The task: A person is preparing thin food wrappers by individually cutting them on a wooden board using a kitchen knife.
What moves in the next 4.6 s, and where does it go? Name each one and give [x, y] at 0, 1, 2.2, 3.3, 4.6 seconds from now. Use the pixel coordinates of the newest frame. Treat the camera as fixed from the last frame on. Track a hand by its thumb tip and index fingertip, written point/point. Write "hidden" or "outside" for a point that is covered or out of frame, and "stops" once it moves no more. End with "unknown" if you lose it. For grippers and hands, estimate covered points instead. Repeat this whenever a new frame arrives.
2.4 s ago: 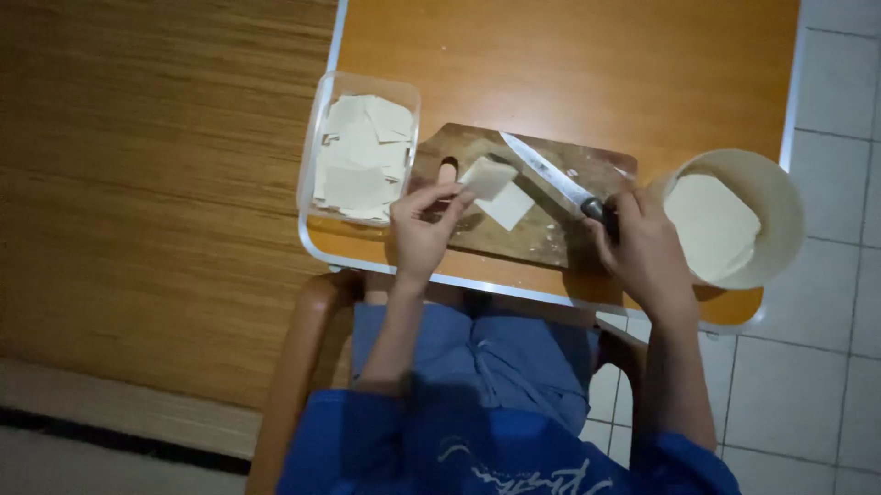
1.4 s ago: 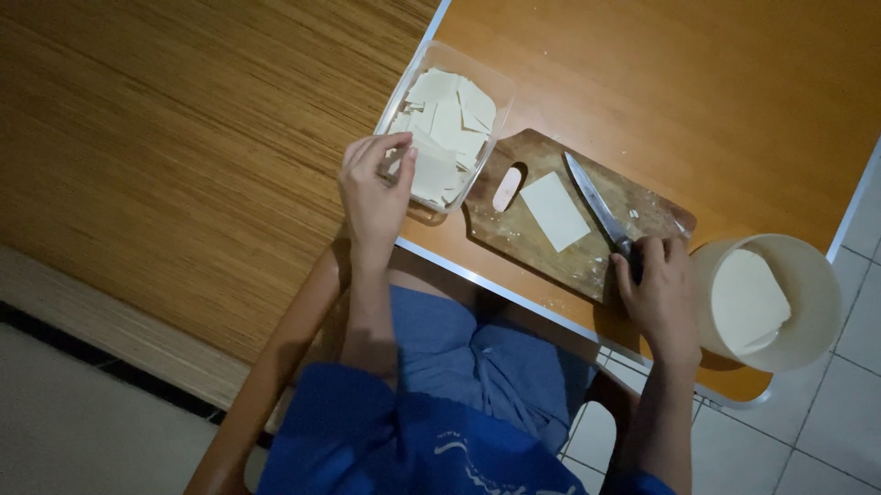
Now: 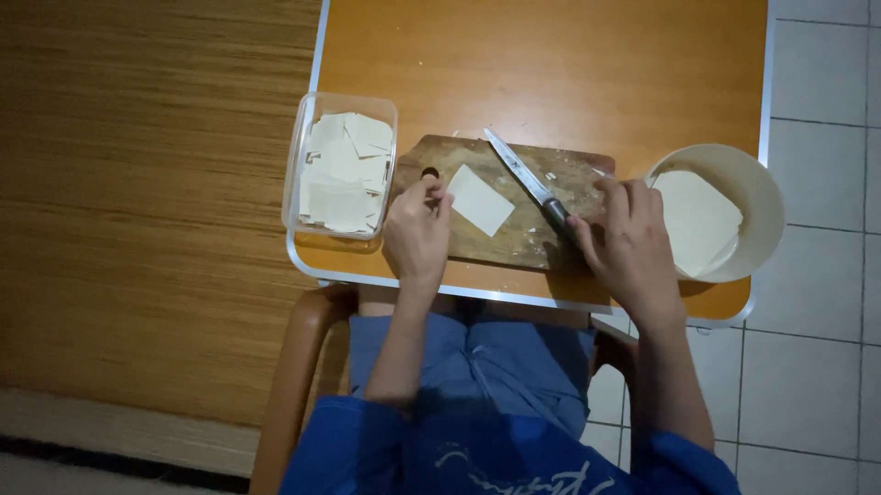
thin rectangular half wrapper: [479, 201] [527, 208] [529, 210] [531, 230] [536, 238]
left hand: [448, 202]/[438, 190] [490, 216]/[467, 190] [518, 232]/[521, 225] [508, 228]/[514, 227] [524, 237]/[525, 243]
right hand: [572, 219]/[598, 187] [550, 225]/[582, 204] [523, 250]/[516, 233] [547, 241]/[545, 230] [524, 255]/[529, 209]

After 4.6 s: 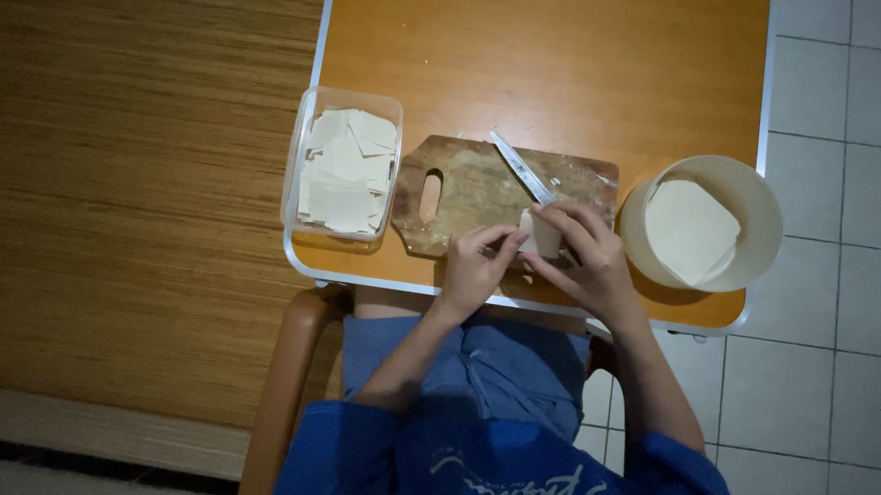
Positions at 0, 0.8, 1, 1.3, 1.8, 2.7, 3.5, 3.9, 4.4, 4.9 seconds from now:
kitchen knife with black handle: [538, 190] [538, 190] [538, 190] [538, 190] [538, 190] [538, 190] [496, 216] [477, 225] [499, 214] [529, 213]
thin rectangular half wrapper: [538, 234] [540, 227] [540, 227] [538, 226] [534, 224] [498, 200] [355, 160] [379, 164] [454, 181] [477, 190]
left hand: [527, 232]/[528, 239] [523, 232]/[528, 216] [523, 233]/[528, 223] [516, 227]/[522, 220] [516, 226]/[514, 223] [483, 208]/[486, 212] [352, 173]/[365, 176] [376, 177]/[387, 168] [455, 195]/[454, 187] [475, 203]/[472, 210]
right hand: [527, 250]/[535, 203] [525, 245]/[551, 199] [527, 243]/[553, 202] [522, 251]/[553, 200] [537, 242]/[544, 221] [562, 208]/[572, 187] [551, 239]/[567, 213] [534, 244]/[544, 219] [541, 239]/[555, 215] [556, 236]/[575, 214]

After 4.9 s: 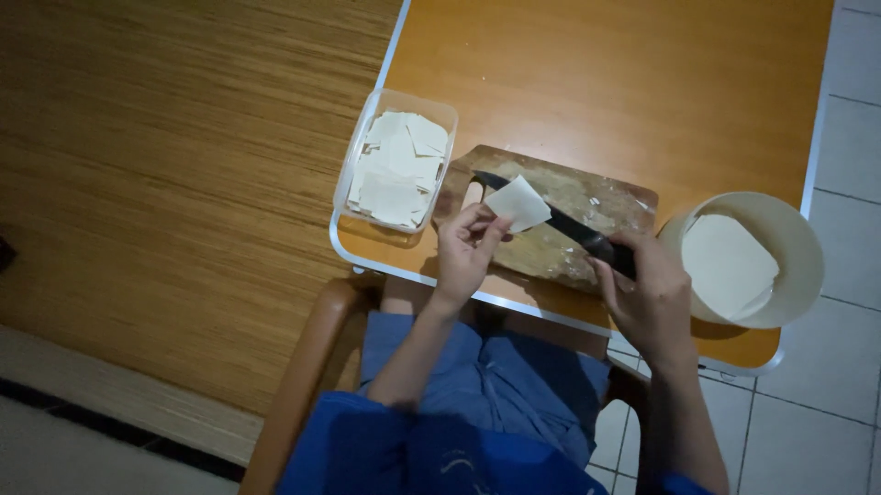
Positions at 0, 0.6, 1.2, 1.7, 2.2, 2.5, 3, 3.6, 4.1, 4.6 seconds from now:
kitchen knife with black handle: [569, 227] [624, 197] [563, 207] stops
thin rectangular half wrapper: [518, 205] [506, 197] [384, 187] [385, 192] hidden hidden hidden hidden hidden hidden
large thin wrapper sheet: hidden hidden hidden hidden hidden hidden hidden [687, 243] [709, 245] [745, 236]
left hand: [514, 216]/[510, 222] [494, 214]/[495, 213] [364, 183]/[363, 178] [364, 185]/[355, 167] [488, 202]/[472, 184] [542, 224]/[536, 214] [541, 227]/[533, 223] [533, 219]/[535, 215] [532, 221]/[536, 214] [573, 263]/[611, 263]
right hand: [589, 258]/[610, 239] [636, 246]/[661, 227] [579, 233]/[598, 226] [573, 240]/[596, 228] [677, 221]/[698, 209] [731, 258]/[751, 238] [685, 271]/[717, 227] [660, 289]/[708, 232] [715, 266]/[720, 263] [758, 234]/[746, 233]

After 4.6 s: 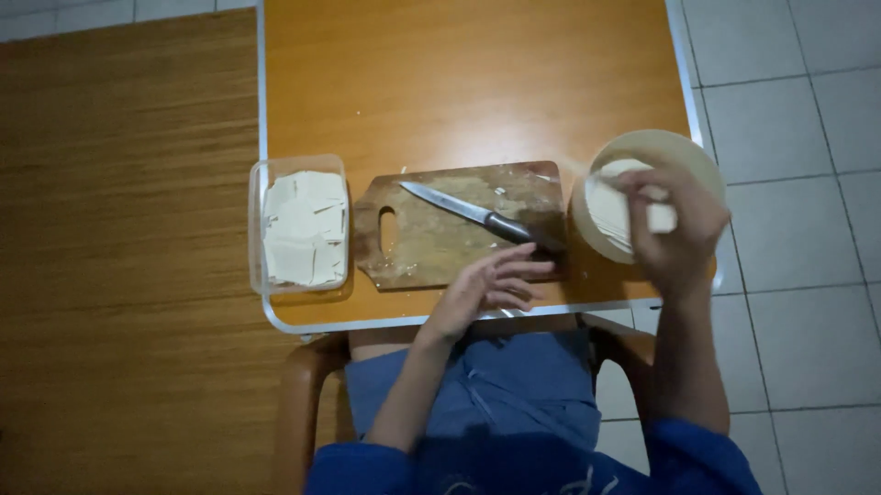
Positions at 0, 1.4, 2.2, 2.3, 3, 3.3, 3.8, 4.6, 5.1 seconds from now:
large thin wrapper sheet: [630, 187] [479, 246] [500, 253] [493, 250] [499, 256] [498, 257] [477, 245] [476, 237] [417, 185]
left hand: [489, 267]/[535, 247] [462, 271]/[428, 217] [492, 259]/[480, 242] [480, 253]/[467, 232] [492, 262]/[477, 246] [492, 259]/[482, 250] [474, 252]/[460, 239] [479, 259]/[467, 237] [432, 209]/[403, 186]
right hand: [641, 181]/[629, 184] [510, 243]/[517, 237] [517, 238]/[529, 204] [516, 239]/[519, 215] [522, 238]/[521, 225] [520, 237]/[517, 224] [495, 271]/[486, 252] [496, 263]/[493, 242] [524, 240]/[538, 208]

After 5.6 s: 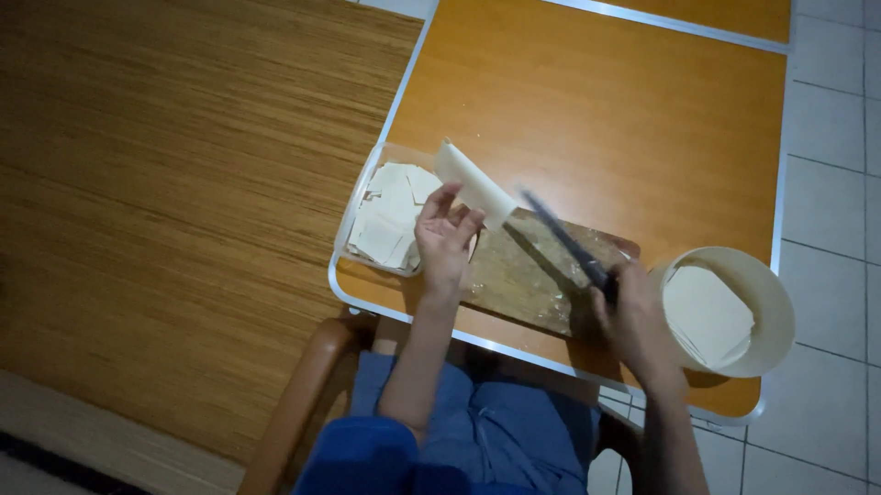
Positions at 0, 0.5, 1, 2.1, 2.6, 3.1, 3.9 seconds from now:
kitchen knife with black handle: [574, 247] [590, 268] [575, 257] [602, 266] [611, 266] [609, 264] [603, 264]
large thin wrapper sheet: [474, 184] [463, 179] [494, 207] [550, 260] [537, 257] [535, 256] [529, 254]
left hand: [484, 212]/[457, 185] [475, 208]/[449, 180] [505, 235]/[478, 203] [558, 283]/[554, 263] [551, 278]/[545, 258] [551, 281]/[546, 259] [544, 276]/[540, 257]
right hand: [593, 290]/[609, 277] [622, 329]/[633, 297] [611, 317]/[623, 287] [605, 309]/[619, 288] [615, 311]/[623, 288] stops

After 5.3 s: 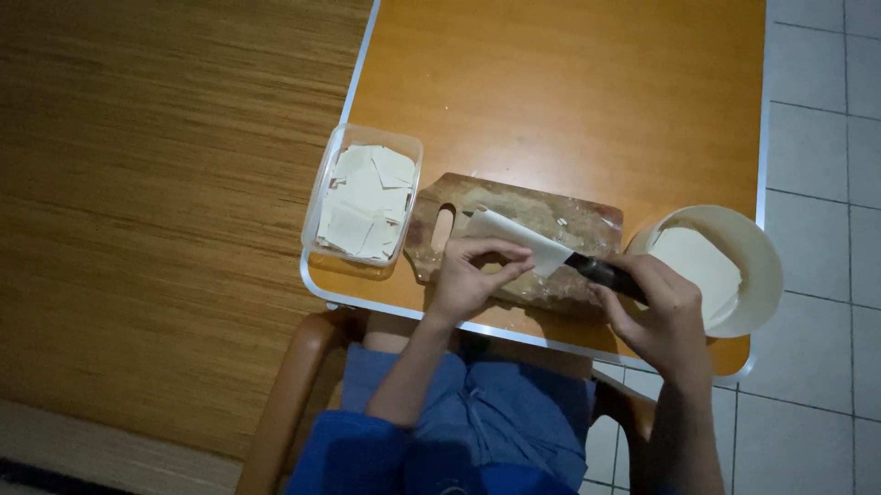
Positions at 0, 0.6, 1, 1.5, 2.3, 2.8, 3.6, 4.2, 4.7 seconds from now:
kitchen knife with black handle: [569, 257] [566, 258] [567, 261] [573, 261] [578, 265] [572, 265] [546, 241] [546, 238] [537, 223]
large thin wrapper sheet: [518, 241] [511, 238] [518, 243] [512, 241] [521, 254] [525, 261] [490, 223] [498, 227] [549, 252]
left hand: [536, 266]/[532, 246] [526, 264]/[522, 245] [533, 269]/[530, 250] [527, 269]/[523, 249] [500, 260]/[520, 260] [511, 267]/[528, 273] [501, 244]/[478, 207] [503, 244]/[489, 201] [519, 278]/[540, 234]
right hand: [596, 285]/[599, 263] [599, 286]/[606, 262] [597, 288]/[602, 262] [609, 287]/[612, 263] [608, 292]/[616, 264] [610, 294]/[617, 269] [571, 272]/[587, 257] [561, 272]/[583, 254] [566, 273]/[559, 270]

